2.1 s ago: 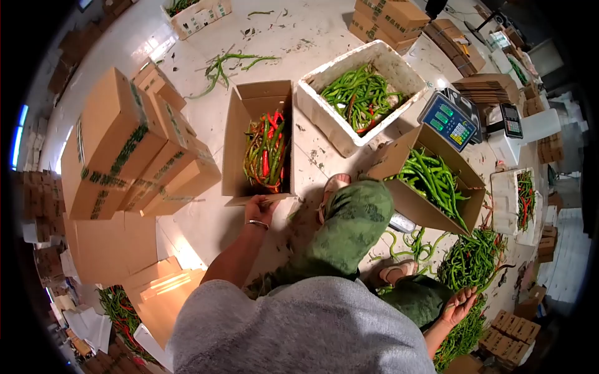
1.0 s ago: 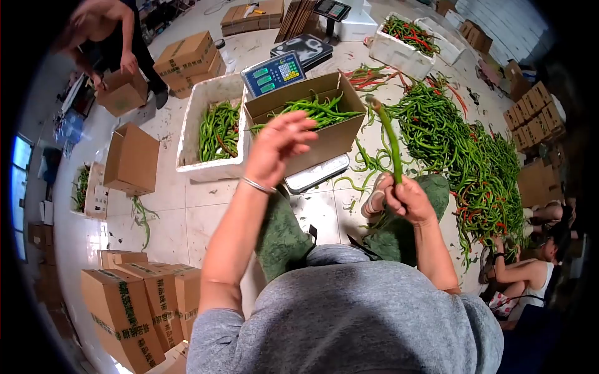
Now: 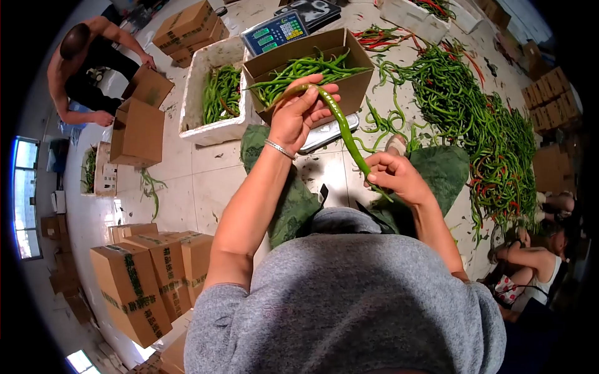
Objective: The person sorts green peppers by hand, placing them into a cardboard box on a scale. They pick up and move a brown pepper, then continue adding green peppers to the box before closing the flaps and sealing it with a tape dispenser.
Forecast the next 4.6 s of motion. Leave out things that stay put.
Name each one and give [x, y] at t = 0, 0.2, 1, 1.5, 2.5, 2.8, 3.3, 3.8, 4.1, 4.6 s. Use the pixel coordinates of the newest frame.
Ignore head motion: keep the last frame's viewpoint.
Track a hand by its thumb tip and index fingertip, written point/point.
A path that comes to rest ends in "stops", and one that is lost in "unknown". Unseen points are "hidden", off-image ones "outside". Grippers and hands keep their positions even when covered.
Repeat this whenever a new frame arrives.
long green pepper with brownish end: [343, 126] [339, 117] [301, 65] [301, 65] [301, 65] [301, 65] [301, 65] [301, 65] [301, 65] hidden
long green pepper: hidden hidden hidden hidden [340, 26] outside [305, 6] [425, 32] [362, 28] [293, 49]
left hand: [312, 88]/[320, 78] [310, 90]/[320, 84] [364, 147]/[366, 142] [356, 150]/[361, 145] [353, 142]/[360, 139] [354, 143]/[361, 141] [353, 146]/[363, 140] [351, 141]/[359, 137] [358, 148]/[366, 142] [356, 145]/[363, 140]
right hand: [369, 177]/[364, 170] [370, 171]/[368, 165] [357, 35]/[357, 27] [330, 71]/[324, 60] [373, 32]/[371, 28] [374, 19]/[376, 14] [338, 21]/[339, 15] [442, 50]/[446, 45] [361, 29]/[357, 21] [319, 50]/[316, 45]

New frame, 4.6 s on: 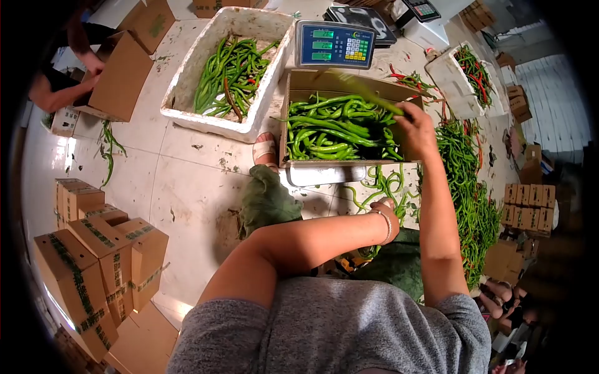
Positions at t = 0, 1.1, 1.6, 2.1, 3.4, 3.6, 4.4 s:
left hand: [374, 237]/[380, 230] [376, 233]/[385, 224] [382, 229]/[399, 219] [373, 239]/[383, 229] [369, 244]/[374, 237] stops
right hand: [396, 119]/[396, 110] [444, 144]/[451, 135] [356, 139]/[326, 137] [389, 131]/[382, 110] [351, 152]/[344, 146] [325, 148]/[321, 146] [410, 125]/[415, 112]

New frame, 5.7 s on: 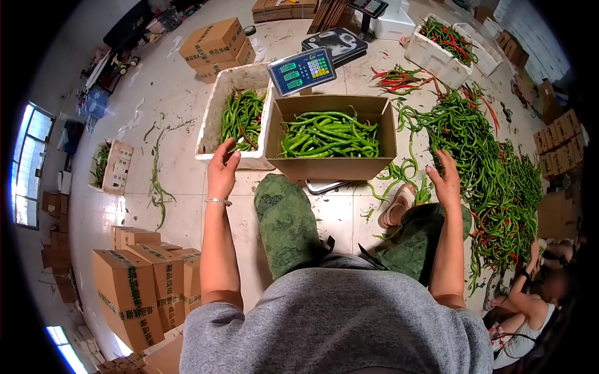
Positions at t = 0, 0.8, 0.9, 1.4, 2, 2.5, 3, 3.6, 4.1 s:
left hand: [238, 152]/[233, 139] [274, 150]/[272, 144] [271, 153]/[270, 147] [273, 145]/[270, 140] [286, 108]/[283, 96] [331, 155]/[356, 147] [332, 157]/[353, 148] [362, 137]/[371, 137] [362, 141]/[369, 140]
right hand: [431, 169]/[439, 152] [388, 152]/[394, 152] [389, 157]/[394, 161] [392, 164]/[394, 169] [395, 138]/[407, 135] [409, 106]/[412, 107] [418, 111]/[420, 110] [424, 114]/[426, 115] [430, 115]/[429, 117]

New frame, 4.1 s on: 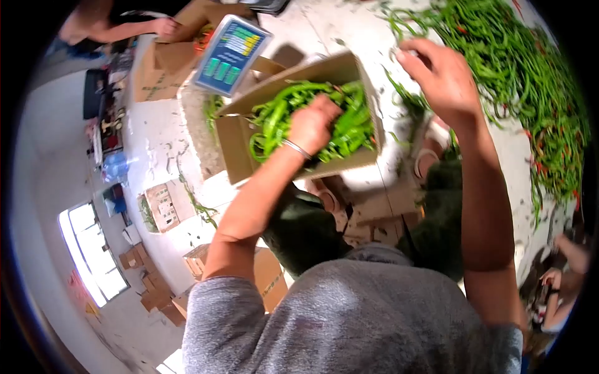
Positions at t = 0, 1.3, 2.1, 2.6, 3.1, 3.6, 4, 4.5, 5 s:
white foam crate of peppers: [200, 126] [217, 125] [231, 186] [222, 196] [220, 190] stops
left hand: [327, 122]/[337, 114] [249, 172]/[239, 157] [262, 223]/[254, 216] [221, 206]/[211, 199] [223, 149]/[219, 150] [233, 136]/[229, 144] [225, 140]/[223, 145] [221, 142]/[219, 147] [214, 190]/[221, 177]
right hand: [404, 56]/[408, 52] [382, 86]/[387, 72] [409, 100]/[415, 87] [454, 151]/[468, 127] [358, 127]/[389, 95] [375, 127]/[388, 121] [379, 119]/[390, 114] [369, 120]/[380, 114] [315, 113]/[317, 83]

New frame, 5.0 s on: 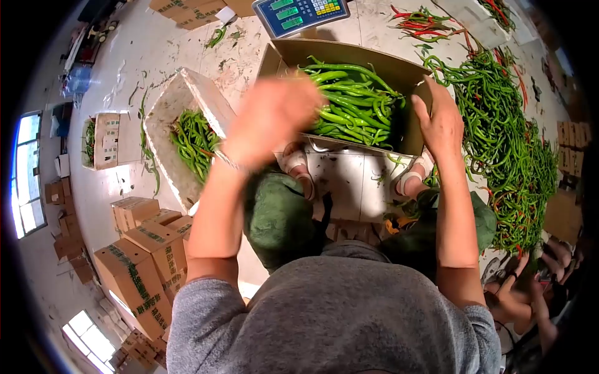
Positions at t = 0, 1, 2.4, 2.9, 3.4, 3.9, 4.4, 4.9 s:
left hand: [312, 103]/[320, 96] [360, 221]/[369, 218] [363, 210]/[366, 200] [350, 218]/[358, 198] [299, 166]/[293, 150] [301, 166]/[295, 153] stops
right hand: [417, 98]/[428, 80] [337, 122]/[331, 117] [326, 129]/[304, 99] [420, 149]/[424, 121] [473, 196]/[478, 182] [478, 192]/[481, 183] stops

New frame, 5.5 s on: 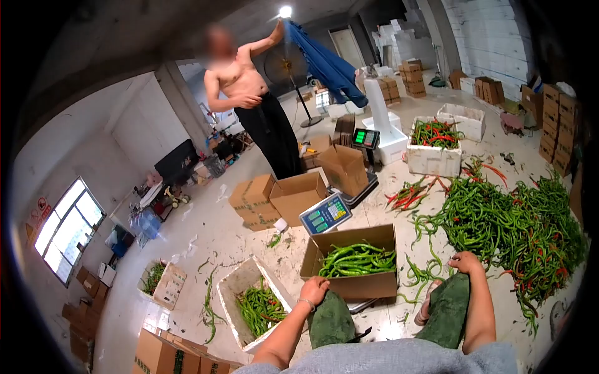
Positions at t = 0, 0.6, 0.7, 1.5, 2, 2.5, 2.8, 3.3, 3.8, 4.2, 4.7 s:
left hand: [328, 283]/[325, 282] [327, 283]/[325, 282] [328, 282]/[326, 282] [324, 283]/[323, 283] [324, 283]/[323, 281] [297, 266]/[287, 258] [300, 260]/[292, 257] [312, 255]/[308, 258] [333, 268]/[327, 274] [332, 254]/[328, 257] [346, 269]/[341, 254]
right hand: [449, 264]/[454, 259] [449, 264]/[454, 261] [449, 265]/[455, 260] [447, 265]/[453, 260] [447, 265]/[452, 259] [423, 257]/[427, 250] [410, 254]/[415, 256] [388, 253]/[394, 254] [371, 266]/[377, 264] [368, 259]/[376, 265] [372, 264]/[387, 242]

